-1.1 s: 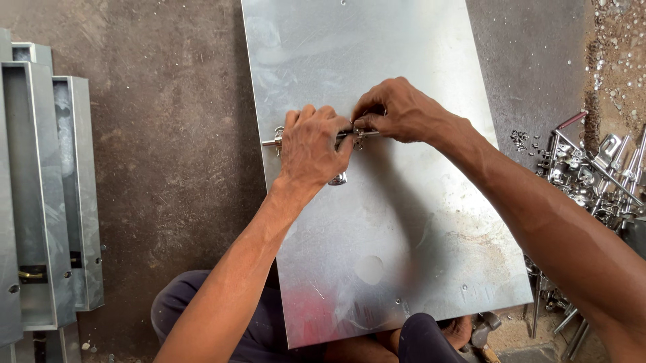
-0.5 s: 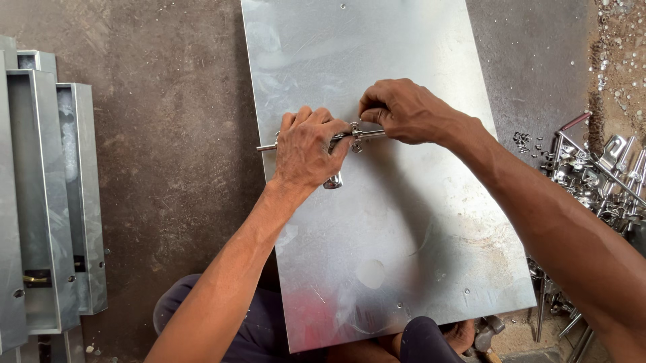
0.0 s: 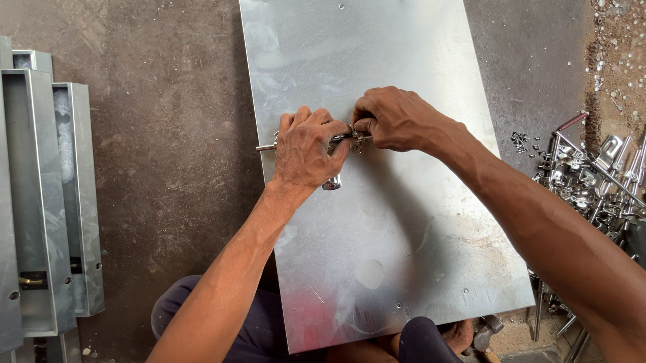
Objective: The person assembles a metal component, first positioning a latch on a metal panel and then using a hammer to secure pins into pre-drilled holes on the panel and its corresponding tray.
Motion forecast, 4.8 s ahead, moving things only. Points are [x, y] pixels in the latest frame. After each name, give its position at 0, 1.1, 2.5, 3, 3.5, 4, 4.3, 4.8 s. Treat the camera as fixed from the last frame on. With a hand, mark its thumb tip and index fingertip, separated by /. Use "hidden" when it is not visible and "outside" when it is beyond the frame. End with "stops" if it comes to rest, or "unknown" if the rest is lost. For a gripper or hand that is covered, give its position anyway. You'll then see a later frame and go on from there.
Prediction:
galvanized metal tray panel: [378, 164] [378, 164] [377, 171] [605, 134] [354, 152] [362, 139] hidden hidden
chrome sliding bolt latch: [336, 140] [331, 143] [323, 145] [373, 204] [420, 259] [437, 255] hidden hidden
wooden-handled hammer: hidden hidden hidden outside outside outside outside [503, 292]
left hand: [352, 146]/[347, 136] [350, 144]/[353, 133] [291, 215]/[294, 172] [553, 324]/outside [357, 311]/[385, 302] unknown
right hand: [364, 128]/[362, 130] [376, 130]/[374, 124] [365, 145]/[358, 132] outside [427, 193]/[401, 191] [459, 195]/[412, 189] [374, 260]/[388, 203] [396, 207]/[419, 171]

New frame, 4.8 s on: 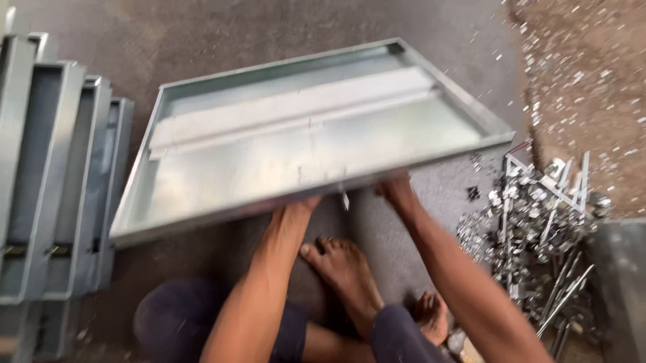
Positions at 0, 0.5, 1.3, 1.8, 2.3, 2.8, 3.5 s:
galvanized metal tray panel: hidden hidden hidden hidden [305, 150] [326, 136] [321, 132]
wooden-handled hammer: [426, 240] [438, 235] [372, 152] [475, 163] [373, 175] [434, 138] [395, 135]
right hand: [354, 199]/[371, 171] [470, 277]/[473, 285] [396, 211]/[398, 224] [442, 224]/[424, 230] [401, 221]/[417, 241] [425, 200]/[442, 199] [420, 200]/[428, 212]

